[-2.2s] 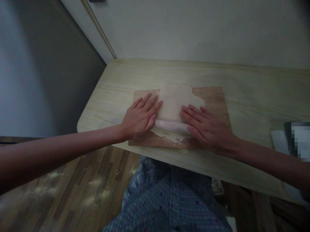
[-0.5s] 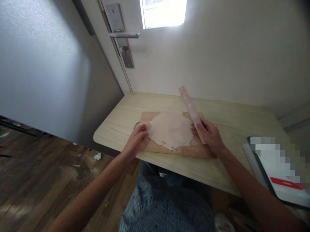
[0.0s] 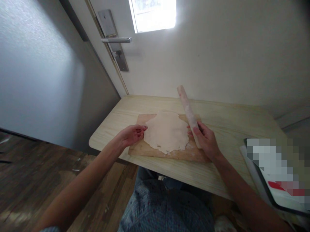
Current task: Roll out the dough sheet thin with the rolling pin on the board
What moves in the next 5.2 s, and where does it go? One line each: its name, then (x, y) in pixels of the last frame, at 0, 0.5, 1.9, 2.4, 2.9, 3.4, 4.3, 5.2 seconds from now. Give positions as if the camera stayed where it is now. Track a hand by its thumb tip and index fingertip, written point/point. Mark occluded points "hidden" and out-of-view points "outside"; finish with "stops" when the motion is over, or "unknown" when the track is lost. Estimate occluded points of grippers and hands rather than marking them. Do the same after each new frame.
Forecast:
wooden rolling pin: (190, 117) (191, 116) (172, 129) (172, 121) (172, 121) (167, 139) (171, 124) (170, 126)
pale dough sheet: (167, 131) (168, 131) (170, 139) stops
left hand: (144, 129)/(146, 128) (159, 131)/(153, 125) (165, 120)/(163, 113) (166, 103)/(163, 106) (162, 110)/(160, 110) (156, 137)/(155, 130) (163, 108)/(160, 112) (158, 119)/(158, 120)
right hand: (193, 127)/(190, 124) (195, 127)/(191, 123) (178, 129)/(182, 119) (184, 110)/(188, 105) (186, 112)/(187, 109) (180, 148)/(181, 136) (180, 114)/(183, 111) (182, 123)/(182, 118)

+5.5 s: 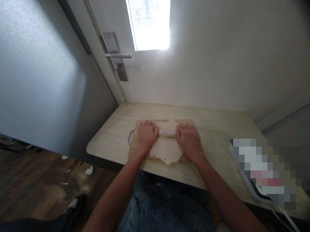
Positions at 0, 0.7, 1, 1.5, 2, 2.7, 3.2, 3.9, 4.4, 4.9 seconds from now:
left hand: (156, 127)/(155, 127) (155, 127)/(155, 128) (155, 131)/(155, 129) (158, 128)/(154, 122) (159, 123)/(157, 121) (160, 124)/(158, 121) (163, 130)/(158, 127) (165, 132)/(160, 124) (163, 119)/(161, 121) (165, 133)/(162, 127)
right hand: (177, 131)/(177, 127) (177, 131)/(177, 128) (177, 136)/(177, 130) (175, 133)/(177, 126) (175, 126)/(177, 122) (174, 128)/(176, 124) (173, 133)/(175, 127) (171, 134)/(174, 126) (171, 125)/(171, 123) (169, 139)/(167, 131)

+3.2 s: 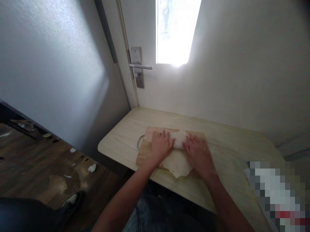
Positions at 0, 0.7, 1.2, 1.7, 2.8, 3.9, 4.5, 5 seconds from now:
wooden rolling pin: (177, 144) (176, 144) (177, 138) (176, 145) (176, 148) (175, 135) (175, 146) (174, 143)
left hand: (174, 139)/(169, 135) (176, 141)/(171, 133) (175, 128)/(172, 129) (176, 142)/(173, 135) (176, 150)/(173, 141) (170, 122)/(167, 126) (175, 145)/(173, 139) (175, 140)/(173, 134)
right hand: (184, 144)/(186, 137) (182, 144)/(185, 136) (182, 135)/(183, 133) (180, 149)/(178, 140) (180, 152)/(179, 144) (179, 125)/(179, 122) (178, 148)/(177, 140) (178, 142)/(177, 136)

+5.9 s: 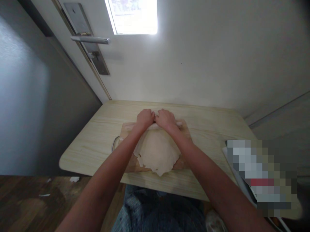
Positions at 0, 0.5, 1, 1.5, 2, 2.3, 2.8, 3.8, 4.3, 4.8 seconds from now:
wooden rolling pin: (153, 126) (154, 133) (158, 155) (156, 152) (152, 139) (154, 135) (152, 139) (154, 143) (154, 133) (154, 129)
left hand: (153, 112)/(151, 116) (153, 125)/(151, 127) (155, 163)/(154, 150) (137, 150)/(136, 140) (139, 130)/(135, 123) (138, 119)/(137, 123) (136, 128)/(136, 129) (153, 138)/(151, 131) (151, 121)/(150, 124) (151, 111)/(149, 116)
right hand: (157, 115)/(159, 116) (158, 127)/(158, 125) (163, 169)/(159, 155) (165, 159)/(161, 150) (154, 132)/(154, 125) (152, 125)/(152, 119) (154, 134)/(154, 129) (156, 144)/(152, 134) (153, 124)/(152, 124) (153, 117)/(155, 119)

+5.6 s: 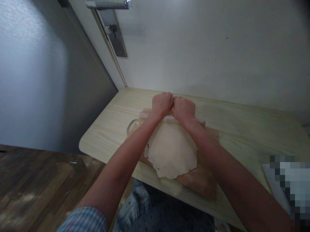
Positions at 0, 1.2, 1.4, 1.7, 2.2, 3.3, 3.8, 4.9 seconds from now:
wooden rolling pin: (171, 120) (170, 121) (170, 125) (168, 134) (172, 146) (173, 129) (175, 127) (175, 161)
left hand: (172, 96)/(168, 101) (168, 105)/(166, 108) (168, 111)/(165, 115) (166, 128)/(164, 126) (167, 155)/(163, 139) (169, 108)/(164, 114) (168, 106)/(163, 112) (164, 168)/(159, 150)
right hand: (176, 102)/(174, 104) (174, 109)/(173, 110) (173, 115)/(171, 114) (172, 132)/(169, 127) (176, 148)/(172, 145) (185, 116)/(185, 114) (187, 112)/(186, 112) (183, 179)/(184, 159)

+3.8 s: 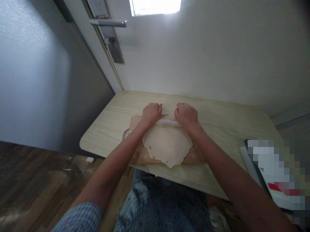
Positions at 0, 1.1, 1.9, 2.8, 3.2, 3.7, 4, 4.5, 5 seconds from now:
wooden rolling pin: (168, 122) (168, 149) (167, 127) (168, 123) (168, 137) (165, 139) (174, 124) (178, 123) (178, 123)
left hand: (161, 105)/(157, 110) (160, 156)/(155, 142) (162, 112)/(158, 115) (160, 110)/(157, 113) (162, 135)/(158, 129) (138, 151)/(136, 139) (133, 142)/(133, 136) (153, 139)/(148, 148) (153, 138)/(152, 145)
right hand: (178, 109)/(177, 109) (176, 163)/(176, 147) (173, 119)/(173, 114) (174, 114)/(175, 115) (172, 140)/(170, 131) (180, 145)/(182, 139) (190, 140)/(192, 136) (193, 140)/(193, 135) (193, 140)/(193, 135)

